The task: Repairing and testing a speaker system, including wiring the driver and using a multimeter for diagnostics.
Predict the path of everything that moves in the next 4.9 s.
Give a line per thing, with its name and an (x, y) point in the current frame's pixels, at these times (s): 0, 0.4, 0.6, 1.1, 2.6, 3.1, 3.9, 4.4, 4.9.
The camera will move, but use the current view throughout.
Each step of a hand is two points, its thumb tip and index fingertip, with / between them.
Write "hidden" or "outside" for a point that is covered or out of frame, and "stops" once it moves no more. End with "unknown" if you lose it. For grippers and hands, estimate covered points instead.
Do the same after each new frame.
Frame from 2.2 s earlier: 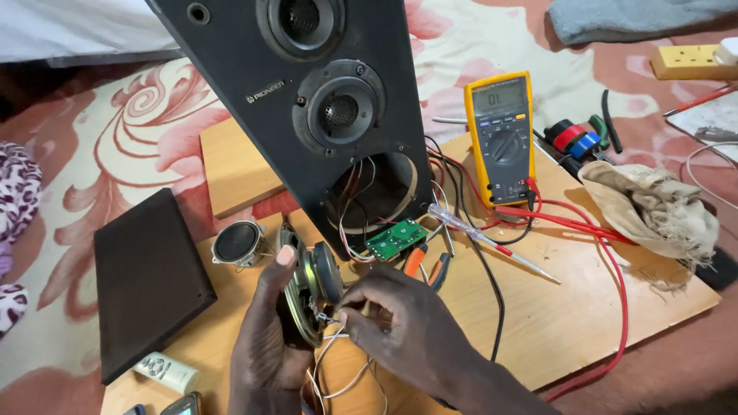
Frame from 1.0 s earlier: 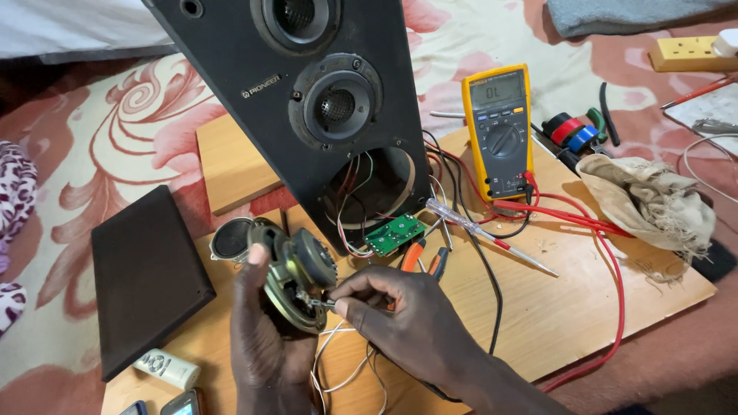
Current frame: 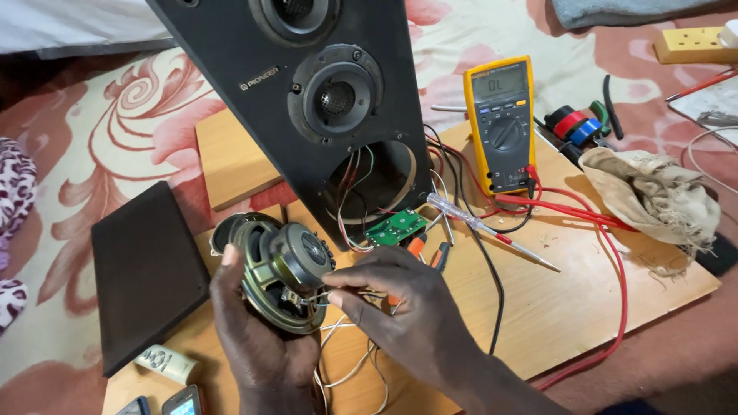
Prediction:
round metal speaker driver: (280, 272) (301, 270) (308, 270) (312, 270) (321, 266) (321, 266) (328, 266) (322, 266) (329, 280)
left hand: (232, 252)/(260, 230) (282, 245)/(292, 227) (299, 244)/(292, 208) (306, 244)/(294, 214) (318, 243)/(297, 215) (322, 245)/(295, 217) (340, 245)/(300, 224) (331, 273)/(286, 209) (283, 254)/(344, 220)
right hand: (335, 296)/(325, 272) (337, 291)/(333, 277) (340, 294)/(335, 280) (344, 289)/(339, 282) (348, 287)/(345, 280) (349, 287)/(347, 287) (350, 289)/(351, 285) (360, 273)/(350, 229) (357, 304)/(346, 233)

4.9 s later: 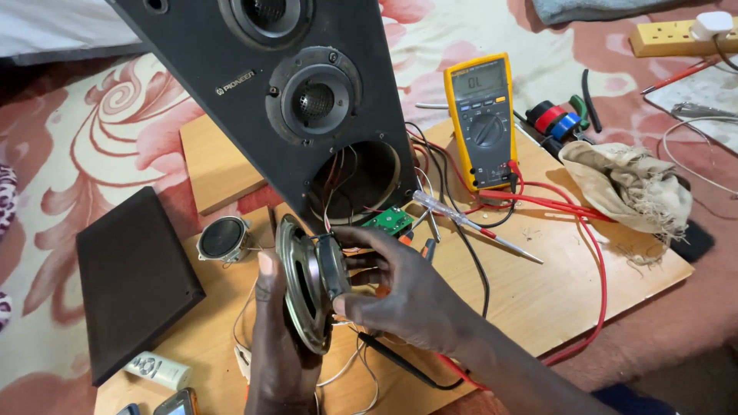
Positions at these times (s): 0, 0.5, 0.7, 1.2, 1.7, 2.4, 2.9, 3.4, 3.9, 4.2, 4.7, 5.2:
round metal speaker driver: (312, 280) (301, 288) (300, 290) (285, 292) (287, 293) (317, 280) (323, 294) (308, 292) (320, 291) (320, 292) (317, 292) (303, 296)
bunch of small black screws: hidden hidden hidden hidden hidden (328, 238) (333, 258) (322, 266) (336, 253) (331, 266) (327, 264) (305, 263)
left hand: (266, 256)/(327, 220) (272, 259)/(286, 249) (271, 263)/(278, 244) (232, 267)/(267, 244) (243, 267)/(270, 249) (300, 304)/(288, 206) (276, 252)/(340, 241) (287, 263)/(310, 248) (324, 264)/(293, 231) (305, 263)/(291, 233) (297, 264)/(306, 233) (268, 263)/(308, 259)
right hand: (339, 303)/(328, 233) (331, 302)/(328, 272) (334, 298)/(326, 288) (356, 257)/(351, 245) (463, 190)/(463, 189) (338, 307)/(334, 236) (352, 326)/(334, 231) (352, 270)/(342, 269) (343, 276)/(354, 271) (354, 262)/(358, 274) (348, 267)/(350, 260) (355, 258)/(358, 264)

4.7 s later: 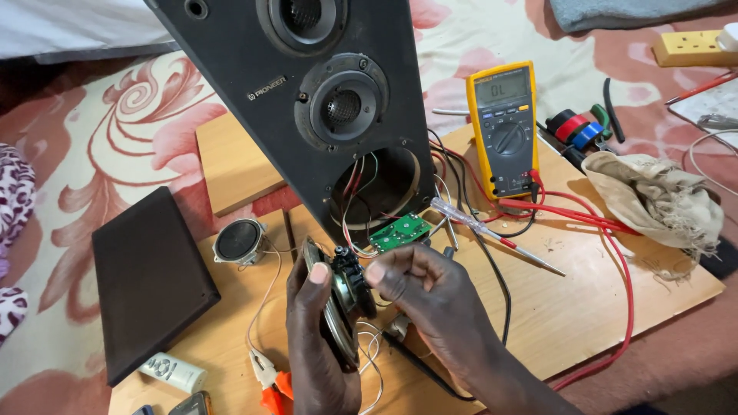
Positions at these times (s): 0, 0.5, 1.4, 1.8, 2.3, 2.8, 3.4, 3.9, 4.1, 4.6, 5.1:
round metal speaker driver: (339, 301) (324, 304) (317, 301) (317, 305) (319, 304) (328, 302) (328, 302) (333, 300) (330, 301) (339, 300) (331, 300)
bunch of small black screws: (349, 272) (326, 271) (307, 263) (306, 264) (313, 266) (329, 271) (331, 271) (341, 270) (336, 271) (348, 270) (322, 271)
left hand: (321, 272)/(327, 240) (289, 270)/(329, 266) (266, 270)/(302, 252) (262, 275)/(298, 264) (268, 276)/(309, 254) (286, 274)/(328, 268) (287, 275)/(323, 265) (297, 268)/(332, 266) (293, 273)/(328, 271) (309, 271)/(340, 265) (271, 279)/(317, 253)
right hand: (370, 276)/(371, 268) (378, 267)/(379, 273) (382, 266)/(374, 266) (386, 263)/(369, 264) (361, 294)/(353, 285) (347, 312)/(360, 294) (346, 309)/(357, 295) (374, 278)/(364, 279) (356, 312)/(354, 280) (371, 277)/(369, 279) (396, 255)/(381, 238)

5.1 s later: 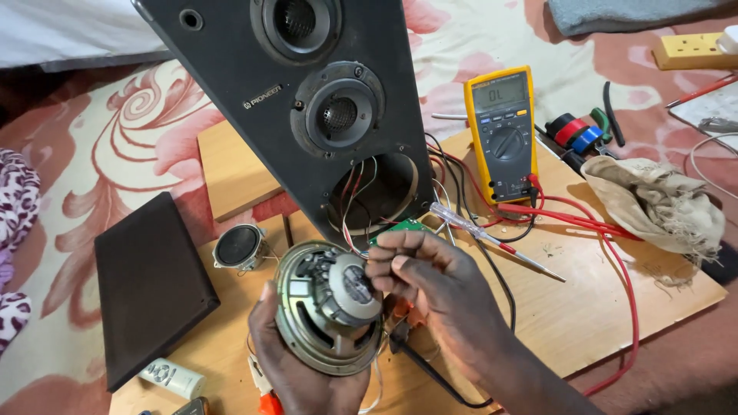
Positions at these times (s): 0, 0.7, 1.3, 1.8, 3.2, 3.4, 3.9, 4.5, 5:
round metal speaker driver: (329, 307) (318, 309) (287, 325) (289, 332) (304, 338) (309, 338) (303, 339) stops
bunch of small black screws: (319, 277) (301, 280) (274, 291) (281, 303) (294, 299) stops
left hand: (269, 285)/(315, 259) (250, 285)/(300, 266) (212, 307)/(284, 264) (224, 303)/(267, 291) (318, 338)/(253, 305) (246, 309)/(309, 295) (240, 315)/(275, 304) (242, 313)/(271, 307) (242, 312)/(285, 301)
right hand: (393, 261)/(379, 243) (385, 266)/(376, 278) (398, 254)/(380, 254) (404, 258)/(377, 230) (379, 268)/(356, 267) (383, 269)/(370, 267) (363, 283)/(369, 289) (357, 290)/(359, 293) (361, 284)/(357, 286)

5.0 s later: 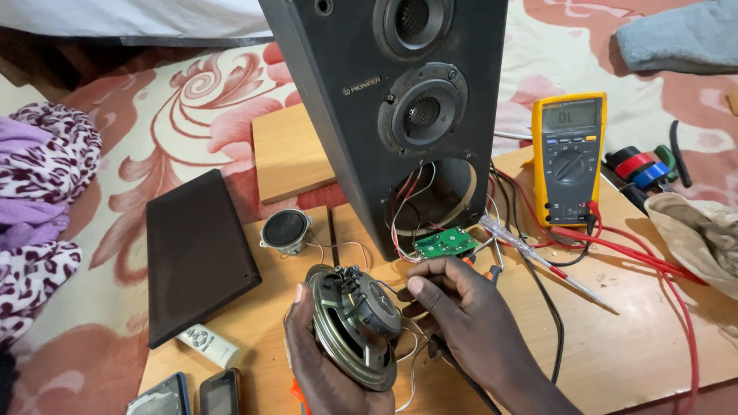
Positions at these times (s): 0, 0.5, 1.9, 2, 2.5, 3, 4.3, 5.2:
round metal speaker driver: (353, 325) (347, 319) (354, 321) (362, 323) (388, 319) (390, 318) (368, 311) (379, 313)
bunch of small black screws: (349, 282) (356, 287) (371, 316) (380, 316) (409, 341) (409, 320) (386, 280) (397, 291)
left hand: (300, 289)/(339, 286) (319, 288)/(326, 280) (329, 328)/(337, 273) (347, 319)/(351, 248) (402, 322)/(378, 249) (393, 311)/(373, 247) (365, 284)/(340, 252) (374, 286)/(350, 249)
right hand: (412, 282)/(405, 284) (403, 295)/(397, 303) (393, 335)/(380, 289) (396, 341)/(383, 288) (406, 292)/(412, 302) (422, 273)/(420, 298) (392, 303)/(402, 308) (448, 272)/(425, 269)

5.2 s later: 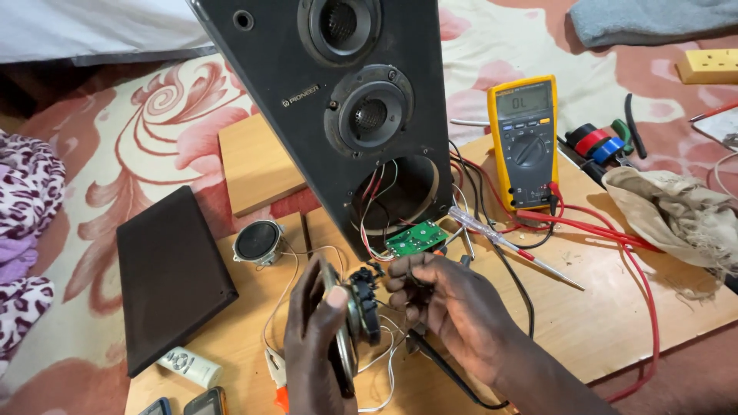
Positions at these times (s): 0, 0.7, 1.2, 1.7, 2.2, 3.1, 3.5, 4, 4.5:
round metal speaker driver: (349, 319) (361, 326) (365, 325) (366, 323) (375, 324) (359, 318) (369, 321) (364, 316) (372, 320)
bunch of small black screws: (366, 295) hidden hidden hidden hidden (432, 286) (423, 293) (411, 303) hidden
left hand: (340, 295)/(318, 258) (369, 300)/(339, 257) (375, 298)/(342, 256) (375, 296)/(344, 257) (381, 295)/(349, 255) (350, 293)/(332, 253) (369, 301)/(340, 255) (352, 289)/(333, 254) (377, 296)/(341, 252)
right hand: (416, 270)/(394, 269) (377, 282)/(382, 290) (380, 283)/(370, 285) (387, 282)/(386, 289) (394, 277)/(400, 292) (420, 261)/(400, 254) (380, 276)/(386, 285) (395, 256)/(405, 279) (377, 269)/(397, 303)

